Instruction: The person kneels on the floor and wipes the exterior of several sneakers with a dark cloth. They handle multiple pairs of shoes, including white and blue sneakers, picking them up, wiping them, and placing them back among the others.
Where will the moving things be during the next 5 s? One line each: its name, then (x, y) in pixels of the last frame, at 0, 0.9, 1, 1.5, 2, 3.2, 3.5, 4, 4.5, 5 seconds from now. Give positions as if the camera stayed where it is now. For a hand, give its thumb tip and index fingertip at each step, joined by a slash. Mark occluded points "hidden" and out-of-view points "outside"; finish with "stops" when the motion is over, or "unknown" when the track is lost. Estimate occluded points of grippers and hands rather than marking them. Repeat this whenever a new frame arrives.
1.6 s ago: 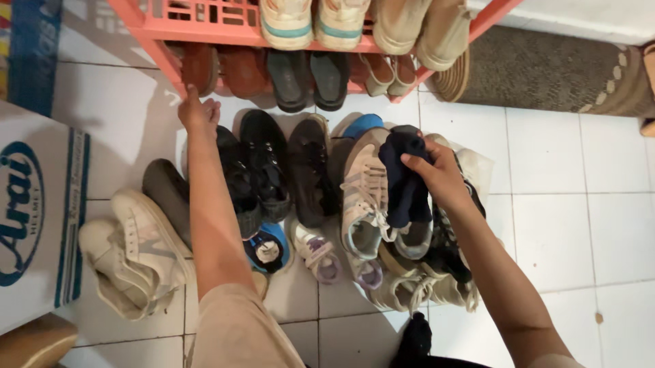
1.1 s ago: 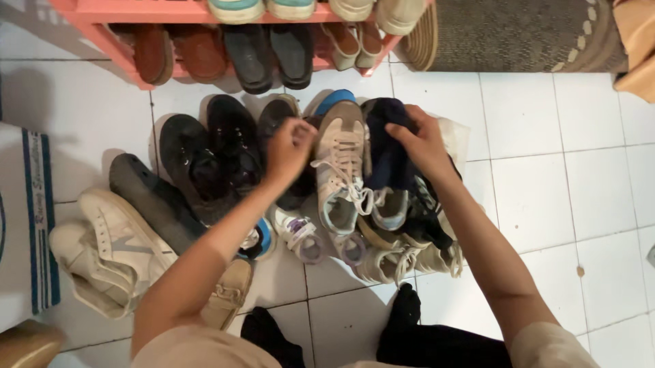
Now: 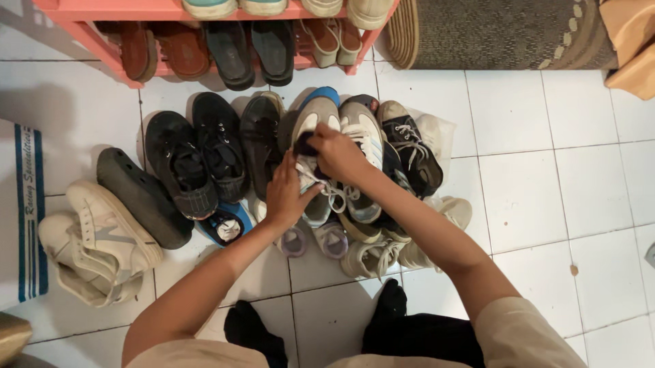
dark navy cloth: (306, 144) (340, 123) (339, 123) (338, 128) (325, 137) (341, 99) (324, 96) (306, 110) (295, 129) (318, 95)
white sneaker with light blue stripes: (315, 162) (317, 159) (317, 157) (319, 156) (307, 140) (312, 157) stops
left hand: (322, 186)/(290, 149) (317, 190)/(329, 167) (318, 187)/(329, 167) (317, 179)/(323, 170) (279, 138)/(283, 124) (310, 188)/(301, 157) (326, 185)/(318, 161) (326, 175)/(309, 142) (328, 177)/(297, 146) (328, 176)/(308, 146)
right hand: (323, 156)/(309, 145) (339, 125)/(336, 106) (340, 126)/(337, 109) (340, 131)/(338, 115) (330, 146)/(332, 131) (347, 98)/(347, 84) (327, 120)/(329, 94) (318, 120)/(311, 113) (291, 148)/(299, 138) (318, 103)/(323, 93)

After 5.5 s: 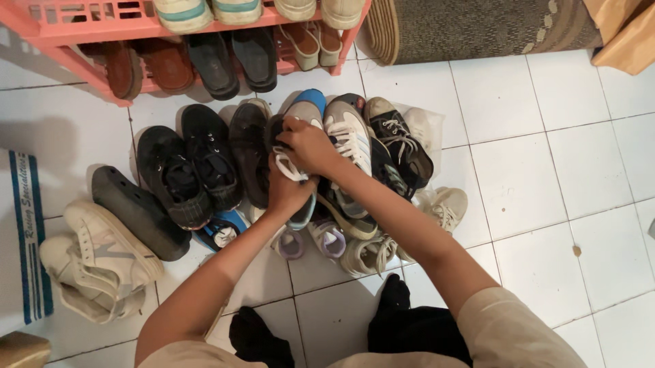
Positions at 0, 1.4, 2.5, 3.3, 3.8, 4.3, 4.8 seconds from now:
dark navy cloth: (278, 133) (288, 192) (279, 203) (275, 137) (283, 225) (283, 204) (284, 152)
white sneaker with light blue stripes: (300, 164) (287, 154) (282, 148) (279, 156) stops
left hand: (316, 177)/(279, 148) (272, 151)/(275, 162) (258, 143)/(264, 138) (265, 145)/(275, 142) (273, 144)/(272, 137) (269, 146)/(272, 142) (266, 145)/(273, 142)
right hand: (285, 149)/(281, 139) (301, 206)/(288, 188) (297, 215)/(285, 199) (288, 148)/(275, 128) (298, 232)/(288, 223) (304, 216)/(288, 202) (300, 153)/(288, 139)

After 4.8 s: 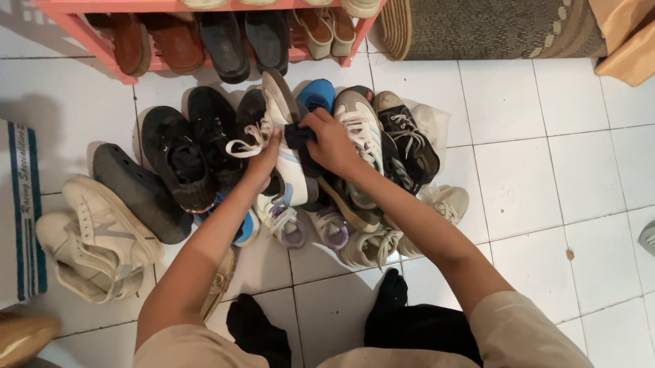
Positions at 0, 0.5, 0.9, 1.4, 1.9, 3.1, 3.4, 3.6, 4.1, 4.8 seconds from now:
dark navy cloth: (298, 138) (307, 148) (298, 97) (270, 73) (305, 143) (293, 161) (307, 204) (303, 182) (315, 174) (313, 133)
white sneaker with light blue stripes: (288, 141) (289, 138) (291, 140) (295, 144) (291, 140) (288, 136) (293, 141) (290, 135) (277, 117) (269, 127)
left hand: (277, 130)/(282, 127) (281, 134)/(282, 128) (285, 131)/(262, 112) (297, 140)/(276, 109) (288, 136)/(274, 114) (288, 137)/(274, 112) (292, 137)/(276, 111) (291, 136)/(275, 111) (276, 112)/(255, 91) (253, 114)/(268, 124)
right hand: (314, 140)/(303, 125) (323, 156)/(314, 140) (307, 92)/(300, 79) (284, 76)/(265, 59) (315, 159)/(306, 138) (305, 176)/(295, 158) (319, 216)/(307, 203) (316, 196)/(305, 179) (315, 189)/(317, 165) (313, 170)/(316, 126)

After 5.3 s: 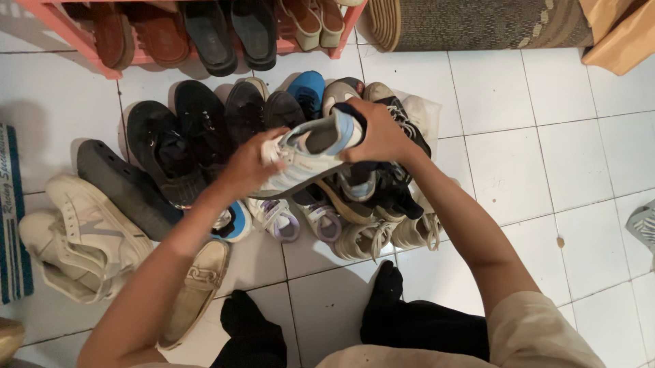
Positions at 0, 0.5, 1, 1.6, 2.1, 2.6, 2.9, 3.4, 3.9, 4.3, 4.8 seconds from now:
dark navy cloth: (353, 116) (347, 89) (298, 131) (309, 123) (287, 176) (286, 179) (279, 197) (280, 192) (300, 168) (276, 199) (315, 157)
white sneaker with light blue stripes: (305, 155) (300, 132) (295, 144) (294, 147) (301, 144) (301, 144) (304, 143) (303, 143) (300, 144) (301, 145) (296, 150)
left hand: (289, 164)/(287, 127) (303, 153)/(288, 129) (288, 143)/(276, 138) (278, 138)/(278, 143) (285, 145)/(276, 121) (286, 146)/(276, 119) (289, 148)/(278, 119) (287, 153)/(275, 121) stops
right hand: (345, 156)/(340, 115) (332, 116)/(341, 79) (295, 148)/(300, 129) (312, 132)/(312, 110) (296, 188)/(290, 176) (299, 189)/(293, 183) (286, 205)/(281, 198) (286, 198)/(281, 191) (302, 174)/(305, 171) (280, 206)/(279, 199) (303, 127)/(308, 117)

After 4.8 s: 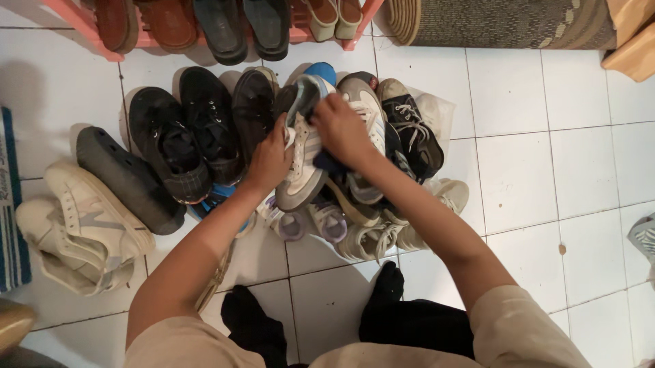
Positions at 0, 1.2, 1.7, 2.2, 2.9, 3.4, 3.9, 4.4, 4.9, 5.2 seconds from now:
dark navy cloth: (325, 153) (335, 113) (325, 145) (321, 92) (318, 135) (323, 97) (322, 137) (318, 147) (326, 95) (359, 101)
left hand: (292, 146)/(282, 113) (289, 148)/(280, 115) (289, 148)/(280, 116) (291, 150)/(281, 115) (288, 143)/(277, 116) (291, 148)/(279, 115) (287, 145)/(277, 117) (286, 145)/(275, 115) (284, 145)/(280, 112) (278, 124)/(289, 100)
right hand: (315, 121)/(320, 111) (329, 83)/(333, 78) (319, 125)/(322, 118) (309, 64)/(314, 61) (319, 133)/(317, 118) (321, 76)/(325, 69) (323, 123)/(323, 114) (320, 141)/(315, 130) (324, 70)/(329, 67) (354, 66)/(356, 67)

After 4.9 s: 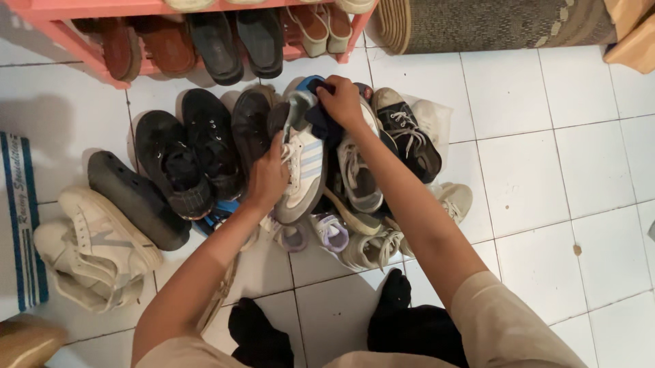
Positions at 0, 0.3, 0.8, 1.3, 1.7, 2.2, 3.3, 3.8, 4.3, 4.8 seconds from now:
dark navy cloth: (322, 112) (354, 116) (381, 162) (333, 164) (345, 156) (353, 135) (289, 108) (290, 115) (312, 120) (342, 145)
white sneaker with light blue stripes: (302, 155) (301, 151) (298, 126) (302, 131) (303, 134) (314, 143) (311, 153) (314, 153) (316, 150) (313, 147)
left hand: (284, 163)/(278, 131) (275, 144)/(284, 120) (279, 113)/(282, 92) (286, 134)/(290, 112) (257, 126)/(248, 102) (315, 178)/(301, 134) (312, 170)/(282, 133) (313, 175)/(285, 135) (310, 173)/(285, 135) (314, 178)/(302, 136)
right hand: (319, 89)/(324, 86) (347, 84)/(349, 85) (369, 127)/(370, 126) (327, 141)/(334, 134) (348, 123)/(348, 129) (364, 99)/(363, 99) (298, 119)/(291, 112) (298, 114)/(292, 108) (310, 133)/(311, 117) (348, 138)/(342, 133)

